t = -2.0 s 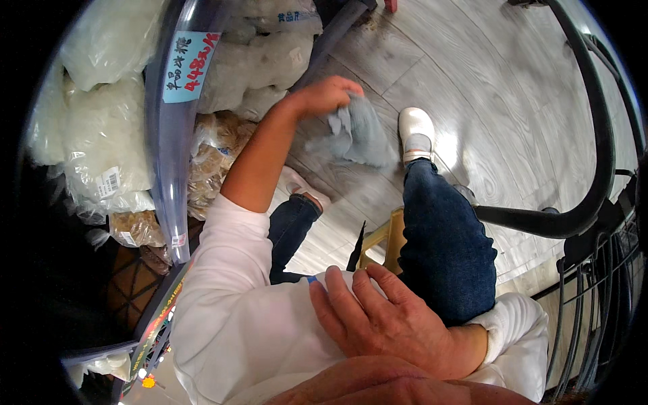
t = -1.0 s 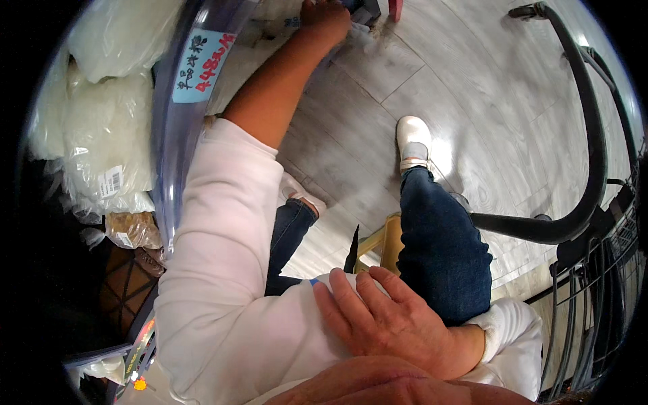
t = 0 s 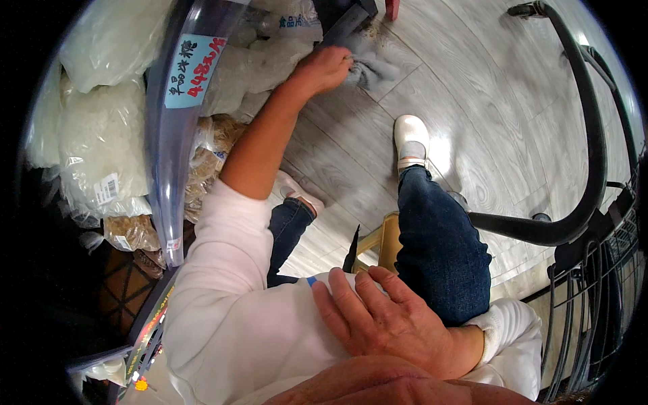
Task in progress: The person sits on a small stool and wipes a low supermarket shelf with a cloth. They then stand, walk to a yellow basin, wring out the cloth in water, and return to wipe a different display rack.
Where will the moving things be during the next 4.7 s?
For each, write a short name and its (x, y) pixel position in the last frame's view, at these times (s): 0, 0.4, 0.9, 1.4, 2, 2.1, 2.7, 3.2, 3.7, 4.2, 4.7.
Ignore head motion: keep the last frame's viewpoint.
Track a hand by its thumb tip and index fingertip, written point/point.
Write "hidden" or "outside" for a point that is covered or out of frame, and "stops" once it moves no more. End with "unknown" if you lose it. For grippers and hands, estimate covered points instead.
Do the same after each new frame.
gray-blue cleaning cloth: (367, 69) (350, 18) (364, 12) (378, 140) (365, 29) (352, 44) (305, 110) (311, 65) (386, 39) (333, 68) (286, 130)
left hand: (348, 64)/(345, 53) (322, 9)/(318, 2) (340, 19)/(343, 17) (375, 122)/(373, 125) (334, 48)/(337, 42) (313, 65)/(315, 57) (281, 103)/(288, 99) (269, 56)/(274, 58) (359, 28)/(362, 24) (298, 83)/(300, 74) (256, 152)/(260, 145)
right hand: (350, 319)/(333, 287) (344, 319)/(326, 288) (338, 317)/(319, 285) (345, 322)/(327, 288) (341, 318)/(323, 285) (341, 317)/(324, 284) (336, 329)/(315, 298) (345, 333)/(324, 304) (353, 322)/(332, 288) (335, 335)/(314, 304) (318, 334)/(292, 312)

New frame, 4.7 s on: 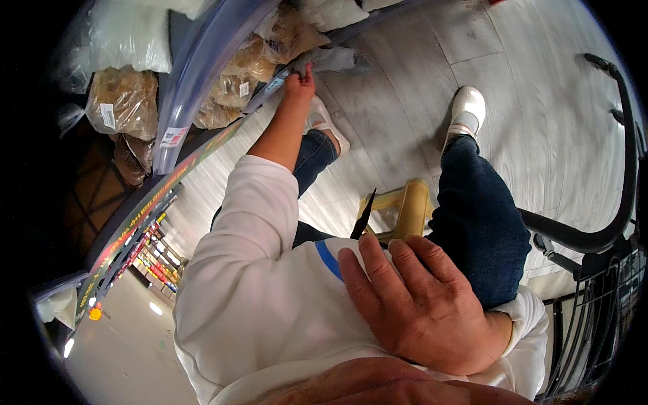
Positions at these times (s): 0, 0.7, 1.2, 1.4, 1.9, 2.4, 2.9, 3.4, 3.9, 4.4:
gray-blue cleaning cloth: (332, 60) (289, 89) (423, 154) (415, 162) (214, 217) (251, 157) (265, 101) (280, 103) (259, 194) (230, 218)
left hand: (291, 71)/(297, 66) (292, 85)/(281, 87) (421, 138)/(426, 133) (396, 159)/(401, 151) (180, 237)/(177, 224) (244, 165)/(244, 159) (262, 101)/(266, 102) (266, 109)/(272, 102) (248, 194)/(255, 181) (234, 229)/(231, 215)
right hand: (382, 290)/(358, 253) (371, 292)/(346, 256) (389, 262)/(375, 231) (399, 239)/(398, 202) (386, 237)/(380, 203) (380, 211)/(378, 180) (398, 201)/(392, 167) (379, 220)/(388, 186) (388, 164)/(393, 134) (415, 160)/(418, 140)

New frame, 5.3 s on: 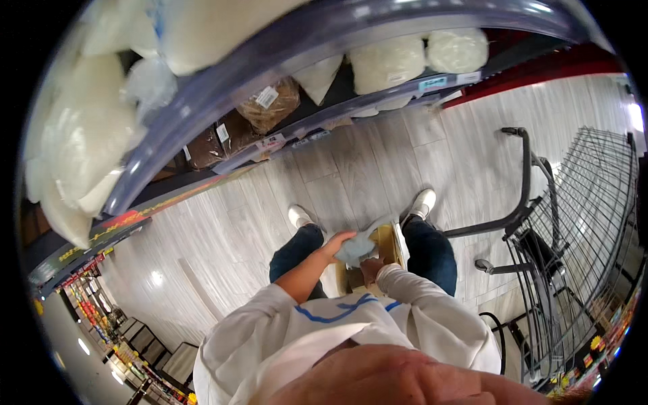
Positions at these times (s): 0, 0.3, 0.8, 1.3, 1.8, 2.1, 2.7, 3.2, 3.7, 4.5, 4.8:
gray-blue cleaning cloth: (355, 249) (308, 292) (291, 347) (295, 384) (296, 380) hidden hidden hidden hidden (102, 236) (92, 200)
small tan plastic stool: (375, 255) (368, 259) (298, 321) (262, 386) (268, 376) hidden hidden hidden hidden (91, 222) (82, 185)
metal shopping cart: (567, 233) (567, 233) (567, 233) (567, 233) (567, 233) (584, 242) (564, 250) (462, 352) (297, 382) (186, 354) (157, 341)
left hand: (354, 234)/(361, 240) (330, 300)/(328, 297) (286, 362)/(286, 346) (307, 400)/(292, 376) (305, 388)/(292, 374) unknown
right hand: (366, 282)/(366, 274) (367, 286)/(371, 266) (312, 339)/(319, 324) (309, 404)/(297, 396) outside/(581, 380) (522, 370)/(534, 357) (476, 374)/(480, 375) outside (199, 386)/(206, 377) (137, 320)/(144, 314) (122, 303)/(129, 298)

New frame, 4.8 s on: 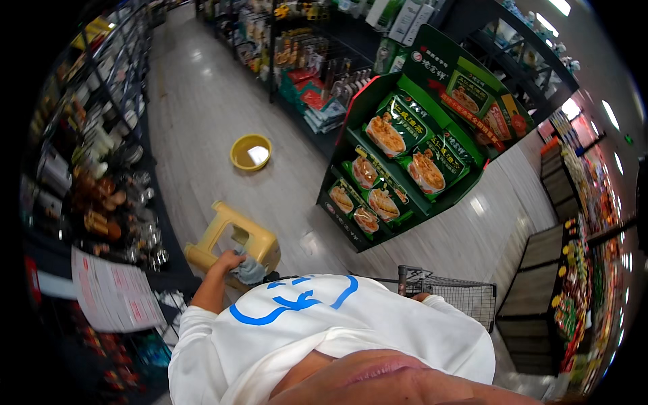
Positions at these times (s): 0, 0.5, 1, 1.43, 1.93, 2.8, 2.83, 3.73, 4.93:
gray-blue cleaning cloth: (249, 269) (203, 215) (199, 172) (203, 144) (205, 112) (211, 97) (209, 95) (229, 89) (246, 102)
small tan plastic stool: (233, 246) (199, 192) (193, 157) (198, 130) (200, 99) (210, 88) (207, 86) (230, 79) (259, 111)
metal shopping cart: (451, 296) (416, 309) (383, 292) (365, 269) (319, 225) (250, 200) (252, 197) (241, 170) (241, 170)
round yellow basin: (251, 153) (251, 153) (251, 153) (251, 153) (251, 153) (251, 153) (251, 153) (251, 153) (250, 168)
left hand: (247, 257)/(239, 258) (204, 201)/(199, 204) (200, 161)/(197, 164) (203, 133)/(200, 138) (206, 104)/(203, 108) (212, 88)/(211, 94) (210, 87)/(210, 93) (234, 80)/(232, 87) (248, 100)/(247, 106)
right hand: (406, 309)/(400, 310) (356, 293)/(356, 292) (342, 236)/(347, 244) (330, 217)/(338, 224) (293, 190)/(305, 195) (256, 146)/(261, 151) (255, 145)/(260, 150) (232, 112)/(238, 109) (233, 173)/(228, 181)

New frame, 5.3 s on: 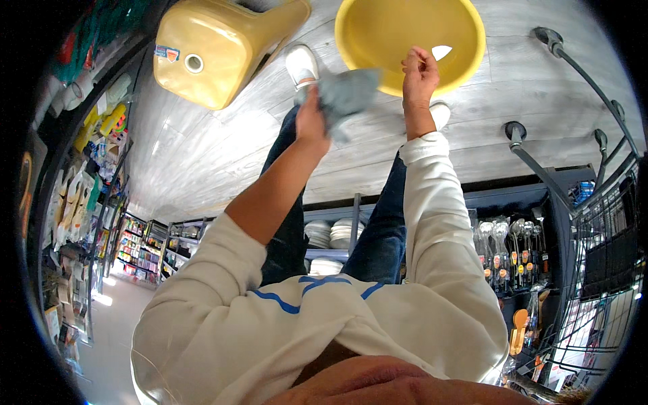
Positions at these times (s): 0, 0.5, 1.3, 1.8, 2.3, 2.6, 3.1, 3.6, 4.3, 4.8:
gray-blue cleaning cloth: (344, 95) (408, 23) (402, 85) (401, 68) (412, 53) (410, 32) (413, 10) outside (392, 5) (401, 1)
left hand: (309, 90)/(317, 86) (378, 122)/(371, 109) (392, 64)/(401, 65) (390, 60)/(394, 57) (388, 59)/(380, 49) (383, 44)/(369, 30) outside outside outside outside
right hand: (413, 54)/(416, 51) (421, 42)/(425, 29) (389, 113)/(408, 112) (417, 47)/(422, 50) (453, 46)/(451, 47) (434, 37)/(447, 28) (437, 10)/outside (426, 12)/outside (374, 10)/(386, 8) (425, 6)/outside

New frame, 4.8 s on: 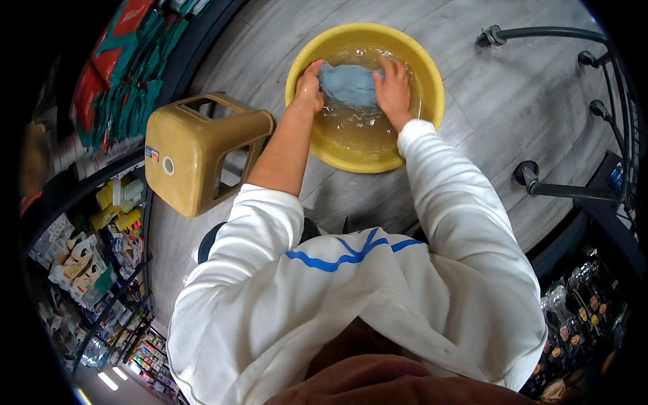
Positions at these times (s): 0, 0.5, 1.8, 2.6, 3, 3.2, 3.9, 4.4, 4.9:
gray-blue cleaning cloth: (349, 85) (343, 87) (354, 84) (365, 90) (344, 91) (351, 94) (348, 91) (348, 76) (336, 88)
left hand: (320, 66)/(326, 62) (342, 73)/(351, 75) (344, 76)/(351, 83) (362, 73)/(370, 75) (333, 86)/(327, 82) (342, 83)/(340, 88) (353, 71)/(359, 77) (335, 78)/(330, 70) (341, 74)/(350, 75)
right hand: (371, 80)/(380, 62) (342, 98)/(341, 85) (357, 88)/(362, 72) (371, 62)/(376, 58) (367, 97)/(371, 85) (363, 84)/(372, 77) (344, 70)/(350, 68) (371, 96)/(372, 85) (310, 108)/(316, 100)

